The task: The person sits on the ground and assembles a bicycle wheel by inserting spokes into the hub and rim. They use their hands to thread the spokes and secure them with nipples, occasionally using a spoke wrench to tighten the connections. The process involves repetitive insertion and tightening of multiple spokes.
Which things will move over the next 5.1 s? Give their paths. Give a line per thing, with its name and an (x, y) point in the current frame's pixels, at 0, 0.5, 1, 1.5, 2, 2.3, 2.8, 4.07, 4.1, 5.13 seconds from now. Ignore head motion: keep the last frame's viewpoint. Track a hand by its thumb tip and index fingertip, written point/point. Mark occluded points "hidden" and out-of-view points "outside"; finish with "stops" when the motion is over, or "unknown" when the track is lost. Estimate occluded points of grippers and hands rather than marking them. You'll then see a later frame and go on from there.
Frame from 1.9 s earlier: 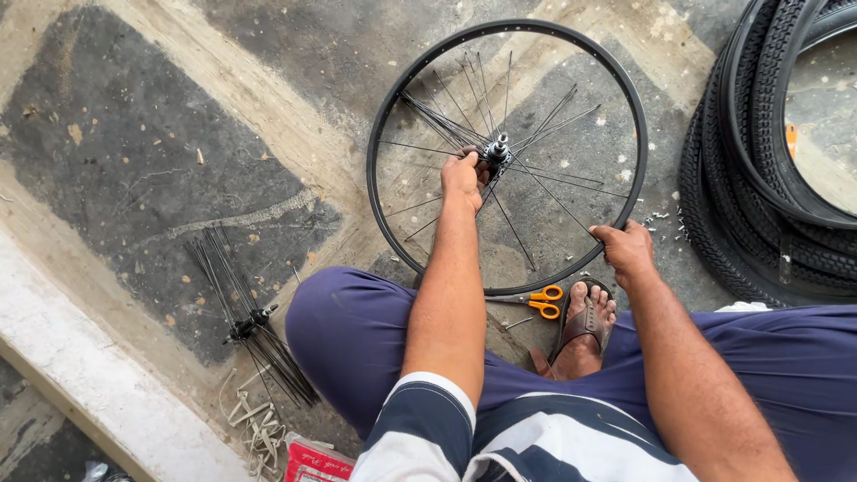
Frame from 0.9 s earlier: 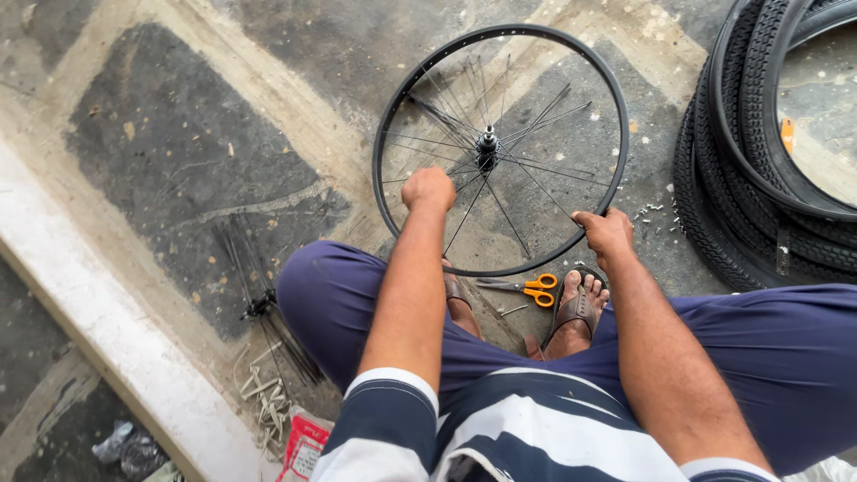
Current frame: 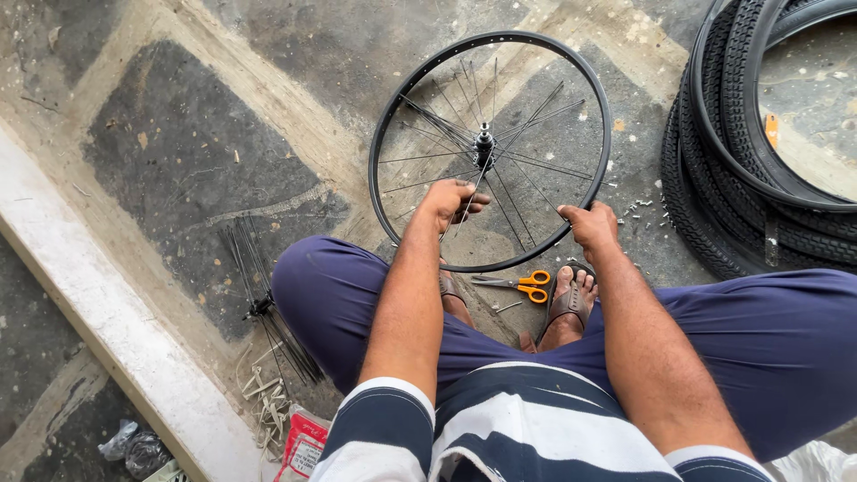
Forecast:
handful of silver spoke nipples: hidden hidden hidden (602, 216) (649, 227) (640, 229) (615, 219) hidden hidden hidden
left hand: (475, 183)/(477, 184) (490, 183)/(490, 178) (500, 208)/(487, 186) (553, 222)/(550, 227) (591, 216)/(589, 226) (592, 212)/(588, 225) (600, 201)/(593, 211) (591, 188)/(585, 202) (592, 188)/(585, 201) (597, 190)/(598, 205)
right hand: (560, 207)/(573, 210) (567, 212)/(581, 215) (567, 208)/(580, 212) (609, 177)/(604, 195) (651, 205)/(654, 200) (640, 196)/(640, 200) (610, 190)/(607, 193) (599, 175)/(597, 181) (599, 174)/(597, 181) (452, 155)/(476, 145)

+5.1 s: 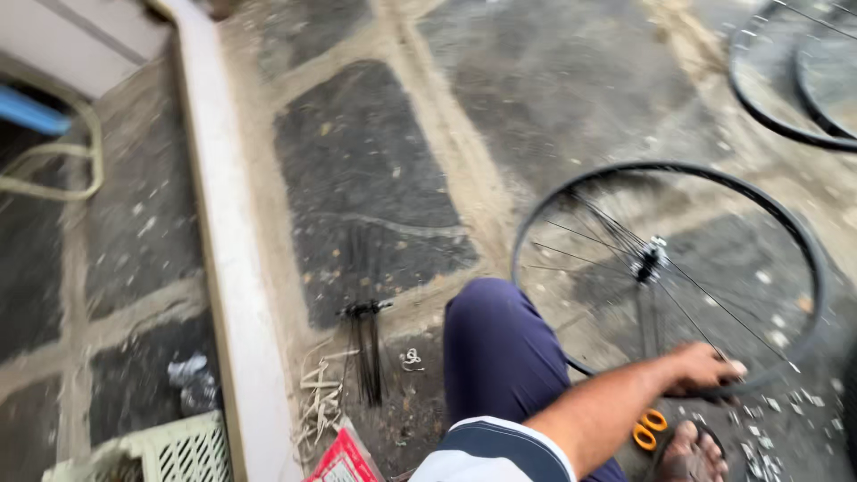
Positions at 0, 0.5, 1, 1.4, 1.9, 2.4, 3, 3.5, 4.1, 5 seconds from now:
black bicycle wheel with hub and spokes: (667, 276) (653, 256) (661, 276) (652, 280) (659, 285) (658, 281) (652, 275) stops
handful of silver spoke nipples: hidden hidden hidden (810, 454) (797, 448) (802, 445) (764, 421) (758, 426) (756, 429) hidden
left hand: (770, 366)/(761, 381) (770, 359)/(765, 378) (762, 374)/(740, 372) (767, 386)/(756, 399) (776, 403)/(764, 410) (771, 399)/(758, 406) (759, 380)/(755, 390) (754, 378)/(750, 388) (750, 377)/(745, 387) (746, 374)/(741, 383)
right hand: (690, 288)/(714, 287) (621, 293)/(666, 288) (839, 407)/(844, 417) (802, 425)/(811, 429) (796, 436)/(798, 432) (800, 430)/(799, 425) (770, 409)/(773, 405) (767, 404)/(765, 400) (766, 407)/(763, 403) (771, 393)/(748, 409)

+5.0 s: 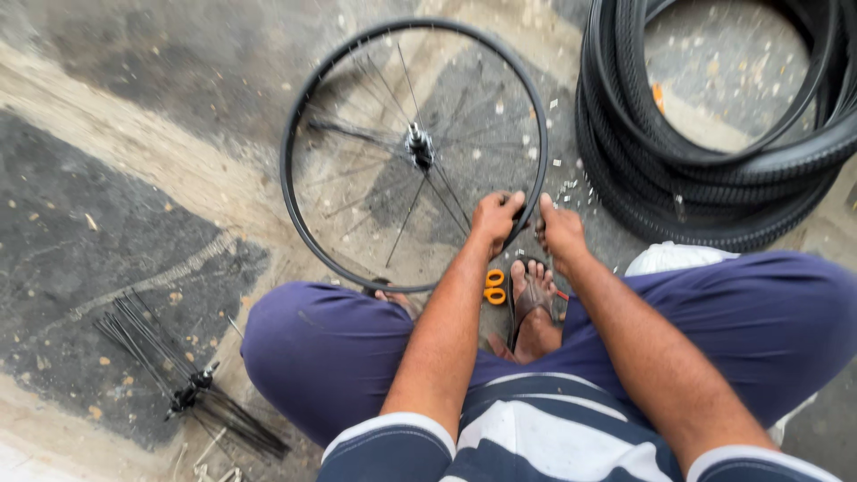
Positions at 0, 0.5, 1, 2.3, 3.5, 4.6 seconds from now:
handful of silver spoke nipples: hidden hidden hidden (580, 220) (554, 227) (543, 234)
left hand: (523, 192)/(524, 200) (519, 190)/(521, 201) (513, 193)/(514, 207) (530, 210)/(523, 210) (532, 197)/(531, 200) (524, 200)/(525, 202)
right hand: (542, 198)/(536, 220) (536, 197)/(531, 220) (534, 201)/(530, 222) (579, 204)/(576, 196) (547, 223)/(549, 215) (549, 210)/(541, 228)

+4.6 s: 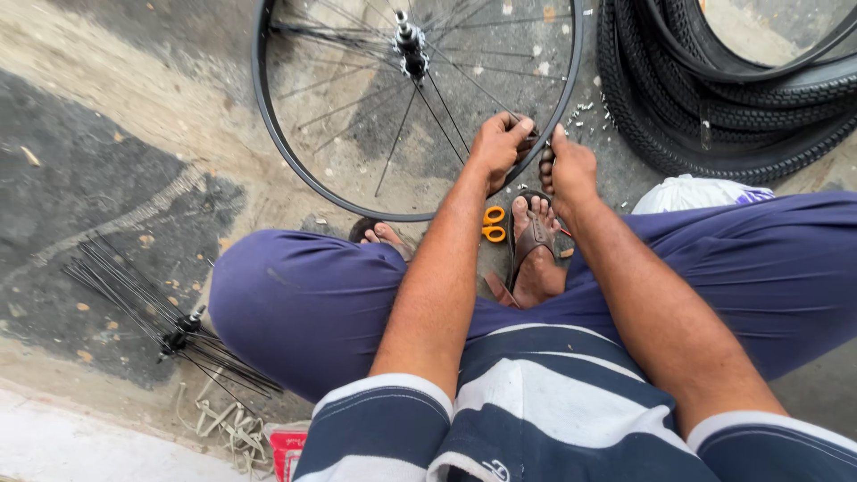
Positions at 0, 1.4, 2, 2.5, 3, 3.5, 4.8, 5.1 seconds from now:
black bicycle wheel with hub and spokes: (416, 64) (409, 58) (411, 55) (415, 61) (413, 62) (390, 54) (386, 45) (385, 46)
left hand: (530, 120)/(531, 123) (532, 120)/(525, 131) (497, 107)/(484, 125) (462, 96)/(439, 91) (468, 66)/(452, 29) (412, 92)/(414, 88) (333, 76)/(336, 71) (348, 76)/(346, 79)
right hand: (558, 132)/(548, 153) (535, 132)/(534, 128) (537, 114)/(539, 133) (542, 119)/(547, 138) (539, 127)/(547, 143) (513, 106)/(521, 118) (507, 100)/(518, 112) (505, 95)/(518, 105)

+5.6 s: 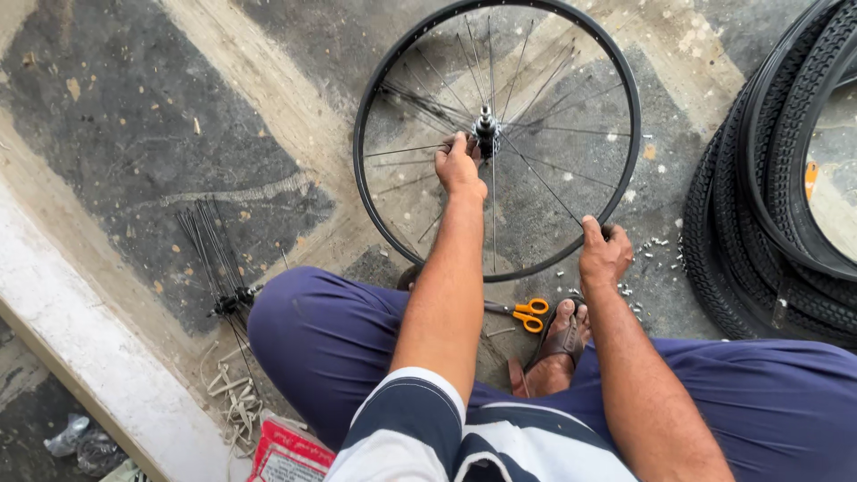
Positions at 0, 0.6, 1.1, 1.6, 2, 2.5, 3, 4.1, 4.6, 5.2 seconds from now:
handful of silver spoke nipples: hidden hidden hidden (642, 238) (648, 272) (638, 275) (616, 262) (597, 259) stops
left hand: (460, 126)/(459, 131) (419, 151)/(398, 161) (536, 204)/(533, 208) (580, 211)/(577, 216) (597, 224)/(594, 232) (603, 216)/(605, 226) (596, 221)/(595, 232) (586, 218)/(585, 230) (581, 219)/(582, 232) (577, 215)/(580, 228)
right hand: (586, 215)/(596, 229) (574, 212)/(585, 222) (567, 206)/(581, 214) (645, 216)/(643, 205) (651, 245)/(648, 242) (635, 254)/(639, 249) (616, 245)/(620, 239) (606, 230)/(599, 246) stops

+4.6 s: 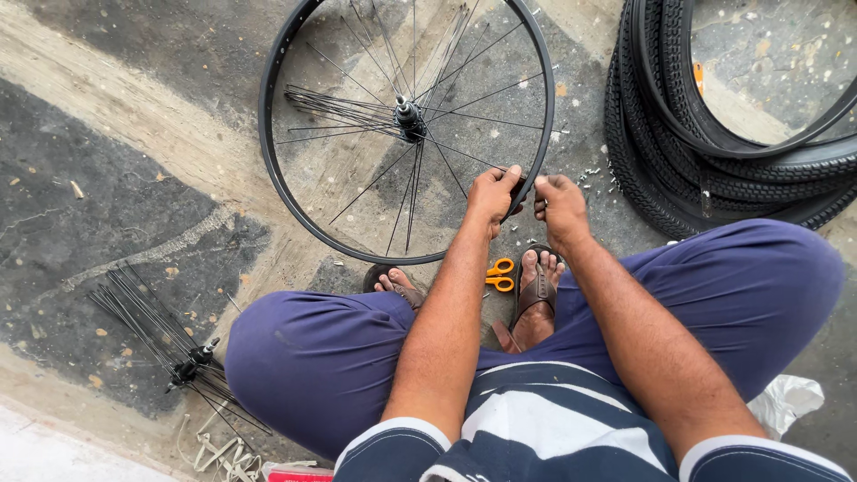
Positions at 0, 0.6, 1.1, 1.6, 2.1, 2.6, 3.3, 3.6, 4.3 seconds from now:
black bicycle wheel with hub and spokes: (407, 119) (407, 121) (413, 114) (422, 116) (428, 120) (426, 118) stops
handful of silver spoke nipples: (542, 201) (541, 201) (551, 195) (578, 203) (593, 210) (569, 209) (563, 215) stops
left hand: (516, 167)/(519, 180) (511, 165)/(517, 177) (488, 165)/(453, 157) (529, 183)/(521, 183) (542, 179)/(538, 180) (545, 175)/(542, 182) (540, 175)/(538, 183) stops
right hand: (547, 171)/(540, 188) (542, 174)/(534, 189) (544, 170)/(542, 168) (576, 186)/(572, 178) (585, 181)/(587, 184) (565, 193)/(566, 187) (561, 196)/(561, 192) (559, 196)/(559, 193) (557, 181)/(551, 194)

